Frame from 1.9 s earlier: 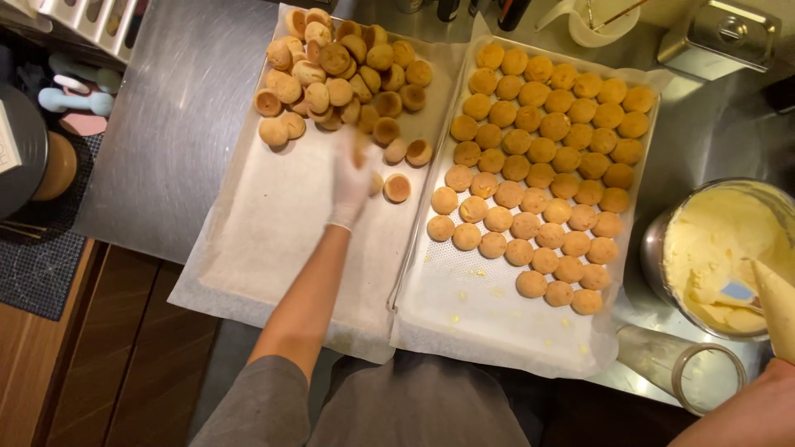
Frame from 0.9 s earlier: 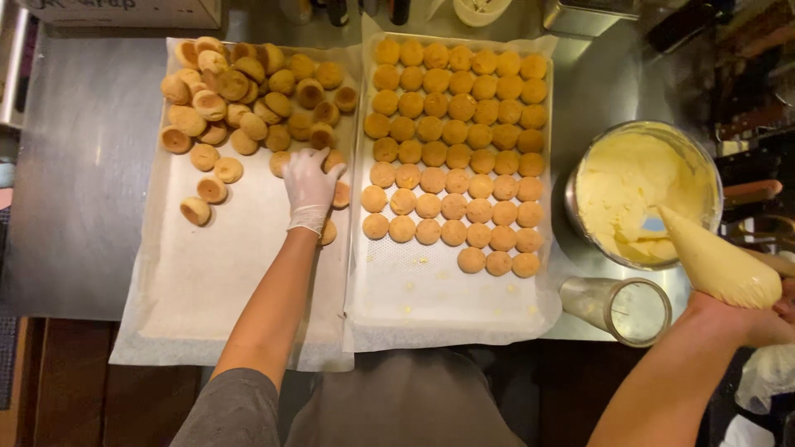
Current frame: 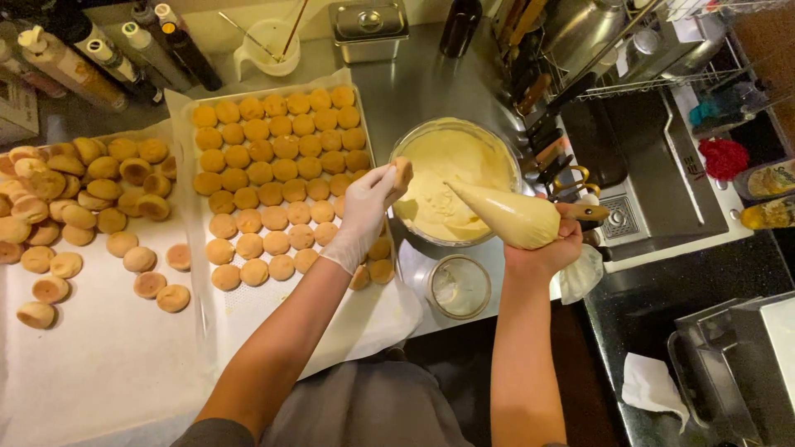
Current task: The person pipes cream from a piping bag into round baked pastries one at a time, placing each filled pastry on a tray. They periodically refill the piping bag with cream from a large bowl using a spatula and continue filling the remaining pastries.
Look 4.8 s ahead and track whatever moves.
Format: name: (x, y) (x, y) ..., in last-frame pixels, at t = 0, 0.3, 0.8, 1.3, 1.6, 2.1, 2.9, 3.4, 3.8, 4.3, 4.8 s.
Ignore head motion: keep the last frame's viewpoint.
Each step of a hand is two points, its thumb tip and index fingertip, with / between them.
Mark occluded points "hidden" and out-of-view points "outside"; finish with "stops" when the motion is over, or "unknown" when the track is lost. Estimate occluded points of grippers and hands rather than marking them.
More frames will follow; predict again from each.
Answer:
cream-filled piping bag: (512, 216) (501, 208) (500, 210) (498, 209) (497, 209) (495, 211) (519, 222) (526, 229) (514, 226) (521, 224) (528, 237)
round golden pastry: (402, 171) (432, 177) (440, 181) (437, 183) (435, 184) (435, 187) (436, 201) (436, 233) (353, 233) (384, 226) (378, 206)
left hand: (389, 173)/(398, 169) (417, 174)/(426, 168) (430, 190)/(430, 171) (428, 192)/(429, 174) (426, 193)/(426, 174) (427, 194)/(429, 178) (437, 214)/(433, 183) (423, 249)/(440, 225) (337, 226)/(347, 221) (375, 222)/(373, 210) (381, 210)/(373, 196)
right hand: (564, 222)/(563, 236) (560, 206)/(553, 224) (573, 198)/(559, 221) (568, 199)/(556, 220) (566, 199)/(555, 220) (564, 200)/(552, 221) (596, 220)/(580, 238) (605, 232)/(585, 251) (591, 224)/(574, 243) (594, 222)/(578, 239) (605, 237)/(586, 254)

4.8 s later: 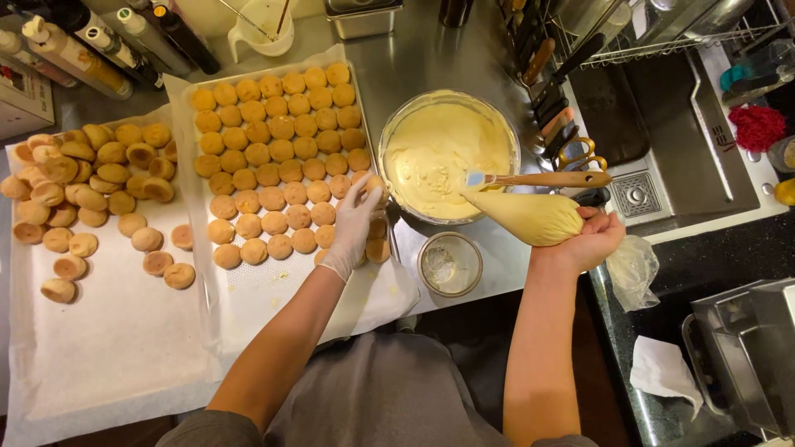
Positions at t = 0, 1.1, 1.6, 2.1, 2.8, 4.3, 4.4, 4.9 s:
cream-filled piping bag: (532, 217) (532, 209) (541, 200) (550, 190) (499, 193) (493, 183) stops
round golden pastry: (371, 185) (296, 268) (311, 262) stops
round golden pastry: (179, 276) (179, 276) (179, 276) (194, 271) (399, 153) (423, 163) stops
left hand: (376, 190)/(372, 175) (299, 268)/(289, 264) (247, 268)/(241, 267) (208, 267)/(198, 263) (393, 154)/(393, 142) (418, 163)/(425, 154) stops
right hand: (617, 217)/(594, 235) (610, 205)/(591, 220) unknown

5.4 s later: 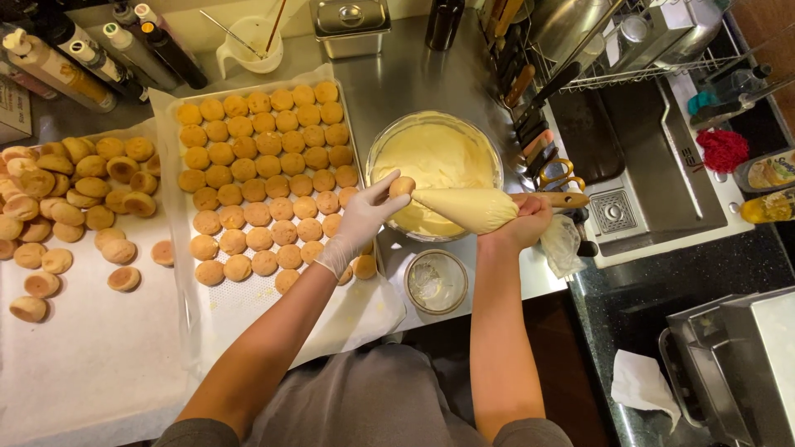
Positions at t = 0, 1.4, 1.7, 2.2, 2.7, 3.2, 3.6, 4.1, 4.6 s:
cream-filled piping bag: (472, 209) (521, 222) (510, 216) (522, 215) (528, 220) (521, 217) (496, 209) (476, 213) (468, 216)
round golden pastry: (401, 187) (291, 276) (259, 289) stops
round golden pastry: (163, 252) (163, 252) (163, 252) (163, 252) (163, 252) (166, 258) (283, 193) (392, 191) (393, 196)
left hand: (404, 197)/(395, 173) (284, 272)/(292, 271) (272, 295)/(251, 284) (201, 279)/(195, 267) (163, 254)/(154, 248) (186, 255)/(177, 249) (287, 197)/(291, 186) (376, 190)/(389, 176) (386, 201)/(392, 182)
right hand: (535, 200)/(530, 220) (595, 224)/(582, 240) (577, 215)/(566, 231) (574, 211)/(542, 194) (595, 225)/(576, 222) (578, 225)/(572, 216) (555, 214)/(554, 216) (547, 207)/(538, 227) (556, 196)/(537, 223)

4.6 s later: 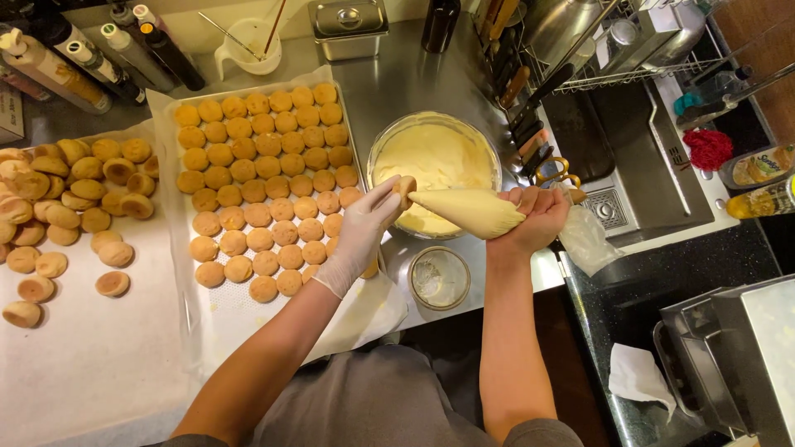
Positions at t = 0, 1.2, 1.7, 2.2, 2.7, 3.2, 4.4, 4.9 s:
cream-filled piping bag: (473, 211) (464, 210) (464, 211) (466, 213) (479, 217) (476, 221) hidden (538, 203)
round golden pastry: (405, 190) (404, 191) (402, 192) (402, 195) (406, 203) (403, 210) (243, 287) (243, 287)
round golden pastry: (112, 284) (112, 284) (112, 284) (112, 284) (112, 284) (112, 284) (112, 284) (135, 281)
left hand: (396, 197)/(399, 179) (397, 198)/(402, 183) (395, 198)/(401, 184) (394, 199)/(398, 184) (406, 213)/(400, 190) (398, 207)/(403, 204) (204, 286)/(189, 275) (123, 277)/(124, 281)
right hand: (557, 191)/(540, 216) (540, 186)/(528, 213) (545, 186)/(527, 212) (546, 187)/(530, 214) (549, 200)/(540, 214) (546, 209)/(539, 226) unknown

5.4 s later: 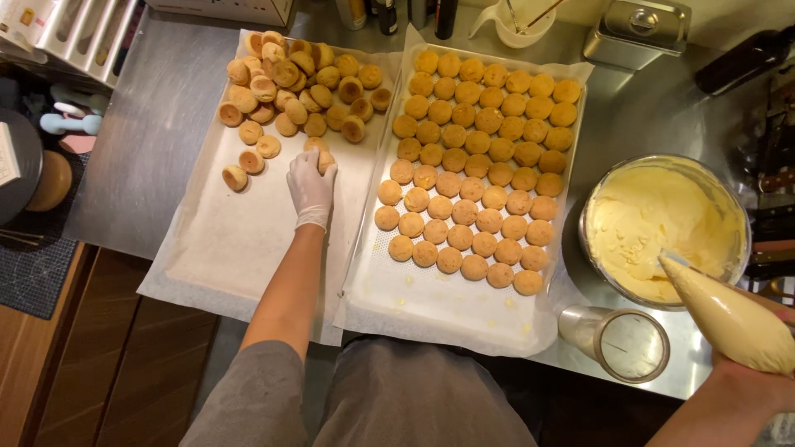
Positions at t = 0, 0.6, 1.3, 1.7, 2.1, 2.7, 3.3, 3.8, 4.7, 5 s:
cream-filled piping bag: (735, 320) (710, 312) (691, 305) (691, 308) (688, 302) (681, 300) (676, 299) (674, 303) (702, 321) (704, 324)
round golden pastry: (323, 161) (413, 163) (648, 257) (645, 262) (641, 258) (629, 255) (621, 255) (620, 254) (622, 276) (616, 283)
left hand: (335, 166)/(318, 149) (406, 162)/(407, 158) (619, 244)/(625, 236) (624, 262)/(620, 239) (625, 260)/(621, 239) (619, 258)/(614, 238) (615, 258)/(612, 242) (614, 256)/(610, 237) (599, 281)/(637, 265) (601, 290)/(626, 269)
right hand: outside (786, 349)/(794, 344) outside/(780, 361) outside/(793, 359) outside/(787, 352) outside/(779, 346) outside/(769, 342) outside/(772, 348) outside/(782, 381) outside/(788, 386)

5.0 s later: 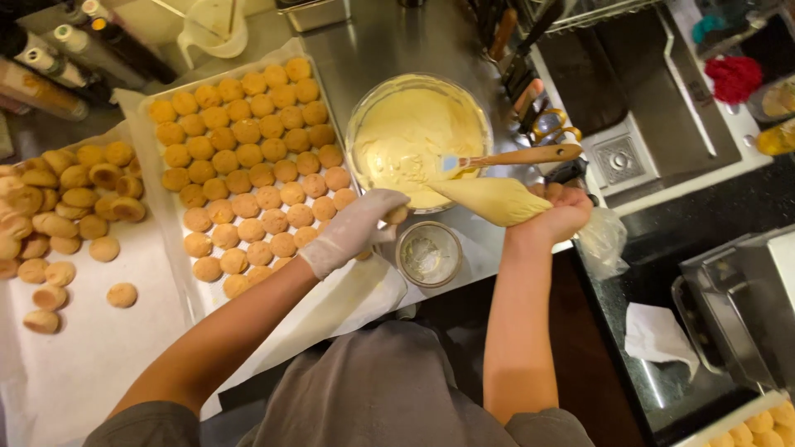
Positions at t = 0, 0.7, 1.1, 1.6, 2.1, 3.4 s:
cream-filled piping bag: (494, 200) (505, 187) (507, 189) (498, 121) (454, 90) (528, 177)
round golden pastry: (395, 214) (216, 293) stops
left hand: (392, 226)/(400, 197) (223, 289)/(209, 280) (226, 304)/(208, 288) (395, 191)/(348, 123) (469, 70)/(488, 49) (153, 237)/(125, 238)
right hand: (575, 192)/(565, 211) (583, 177)/(570, 193) (587, 175)/(576, 192) (559, 114)/(543, 119) (441, 111)/(434, 96) (626, 175)/(586, 152)

